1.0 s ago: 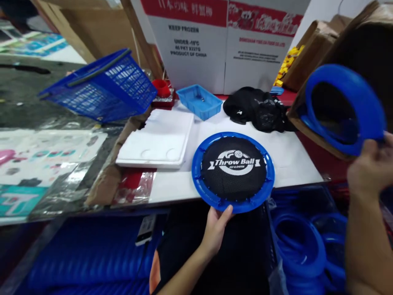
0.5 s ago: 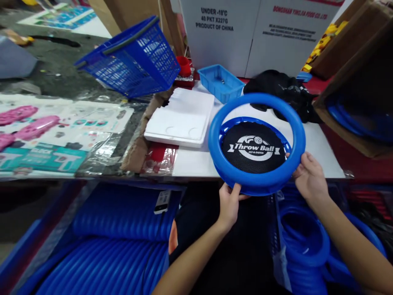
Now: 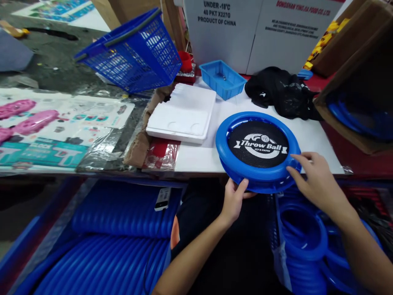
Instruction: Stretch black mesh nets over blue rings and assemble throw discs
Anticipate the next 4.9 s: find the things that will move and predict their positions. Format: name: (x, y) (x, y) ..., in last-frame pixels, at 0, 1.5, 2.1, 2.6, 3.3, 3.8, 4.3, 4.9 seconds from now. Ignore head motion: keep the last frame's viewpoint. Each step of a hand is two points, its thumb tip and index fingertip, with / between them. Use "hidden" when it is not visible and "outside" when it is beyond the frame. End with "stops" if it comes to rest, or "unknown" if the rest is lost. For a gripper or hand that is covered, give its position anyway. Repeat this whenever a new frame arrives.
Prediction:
blue ring with black Throw Ball mesh: (258, 153) (275, 158) (279, 158) (278, 152) (277, 153) (255, 154) (246, 155) (242, 157)
blue plastic cover ring: (258, 150) (277, 152) (281, 152) (279, 148) (277, 150) (255, 152) (246, 154) (242, 156)
left hand: (247, 179)/(245, 176) (297, 192)/(275, 173) (308, 189)/(283, 170) (304, 192)/(281, 172) (302, 188)/(280, 166) (253, 177)/(249, 179) (241, 183)/(235, 187) (238, 187)/(228, 178)
right hand: (286, 171)/(286, 157) (324, 199)/(323, 175) (329, 199)/(328, 171) (328, 203)/(327, 175) (325, 200)/(325, 173) (276, 197)/(266, 187) (283, 185)/(287, 175) (281, 180)/(276, 177)

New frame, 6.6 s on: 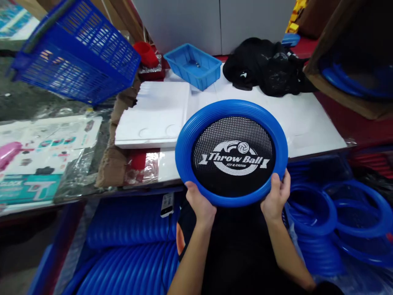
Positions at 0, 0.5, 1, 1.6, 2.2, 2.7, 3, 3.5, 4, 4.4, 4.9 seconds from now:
blue ring with black Throw Ball mesh: (232, 153) (230, 157) (225, 156) (215, 160) (220, 167) (248, 193) (254, 216) (244, 210) (242, 207) (249, 218) (232, 224)
blue plastic cover ring: (232, 152) (230, 156) (225, 154) (215, 159) (219, 166) (246, 183) (251, 207) (243, 205) (241, 199) (248, 211) (231, 218)
left hand: (187, 180)/(197, 173) (179, 182)/(190, 169) unknown
right hand: (276, 175)/(281, 166) (280, 173)/(272, 167) (270, 174)/(266, 167) (260, 186)/(258, 176) (267, 177)/(261, 170) (299, 190)/(308, 150) (280, 231)/(257, 202) (265, 215)/(249, 199) (273, 208)/(261, 192) (260, 223)/(256, 203) (241, 242)/(231, 210)

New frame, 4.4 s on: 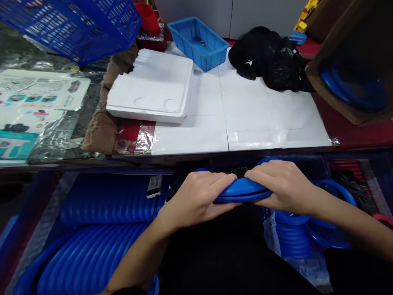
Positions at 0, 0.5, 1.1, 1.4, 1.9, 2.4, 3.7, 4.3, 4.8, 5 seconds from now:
blue ring with black Throw Ball mesh: (239, 192) (224, 194) (231, 195) (230, 195) (224, 195) (225, 192) (225, 202) (208, 202) (207, 199) (202, 205)
blue plastic cover ring: (239, 186) (224, 189) (231, 188) (230, 188) (225, 189) (225, 184) (225, 195) (209, 195) (208, 193) (202, 198)
left hand: (238, 203)/(238, 181) (216, 207)/(218, 184) (223, 208)/(230, 183) (223, 208)/(232, 184) (216, 205)/(222, 184) (205, 208)/(215, 180) (215, 216)/(224, 190) (207, 222)/(208, 184) (204, 213)/(206, 186) (183, 222)/(185, 188)
right hand: (249, 197)/(247, 180) (231, 208)/(224, 182) (244, 201)/(242, 190) (245, 201)/(250, 195) (237, 203)/(242, 195) (248, 196)/(246, 187) (234, 219)/(233, 189) (215, 216)/(221, 196) (215, 210)/(219, 196) (226, 224)/(219, 195)

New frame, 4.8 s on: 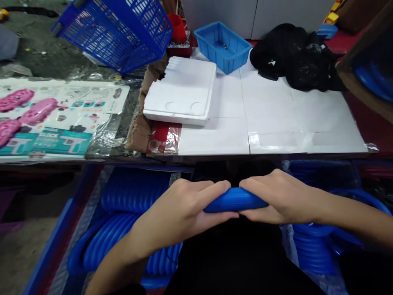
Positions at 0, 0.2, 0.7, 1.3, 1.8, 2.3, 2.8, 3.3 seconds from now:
blue ring with black Throw Ball mesh: (235, 202) (231, 208) (241, 190) (242, 184) (233, 179) (228, 186) (231, 188) (243, 196)
blue plastic cover ring: (235, 196) (231, 201) (241, 185) (242, 178) (233, 172) (229, 180) (232, 183) (244, 189)
left hand: (232, 215)/(233, 189) (215, 222)/(215, 189) (239, 205)/(231, 177) (240, 197)/(231, 173) (224, 187)/(220, 170) (200, 195)/(196, 169) (181, 203)/(189, 170) (237, 209)/(240, 182)
right hand: (243, 213)/(245, 199) (256, 229)/(246, 199) (255, 204)/(246, 176) (258, 199)/(256, 168) (252, 189)/(251, 164) (260, 200)/(260, 171) (268, 213)/(271, 172) (255, 210)/(254, 183)

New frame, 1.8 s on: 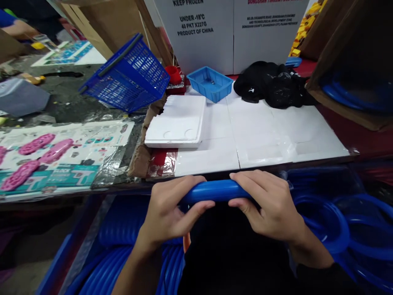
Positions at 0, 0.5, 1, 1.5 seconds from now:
blue ring with black Throw Ball mesh: (216, 193) (215, 201) (217, 203) (228, 209)
blue plastic cover ring: (216, 188) (215, 195) (218, 197) (228, 202)
left hand: (210, 202)/(206, 187) (191, 212)/(187, 189) (174, 221)/(181, 190) (224, 223)/(224, 196)
right hand: (232, 201)/(229, 179) (244, 211)/(240, 184) (252, 223)/(249, 184) (241, 222)/(237, 195)

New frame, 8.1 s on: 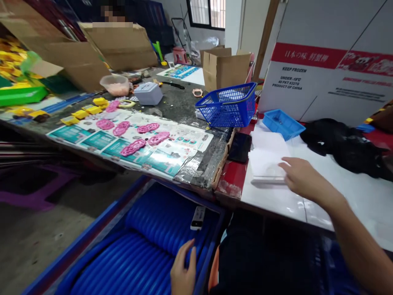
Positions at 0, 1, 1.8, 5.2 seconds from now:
white foam lid: (269, 157) (278, 156) (265, 153) (258, 152)
left hand: (194, 248)/(196, 240) (260, 187)/(259, 174) (249, 174)/(247, 162) unknown
right hand: (285, 173)/(275, 167) (246, 146)/(248, 136) (283, 160)/(288, 158) (343, 237)/(335, 220)

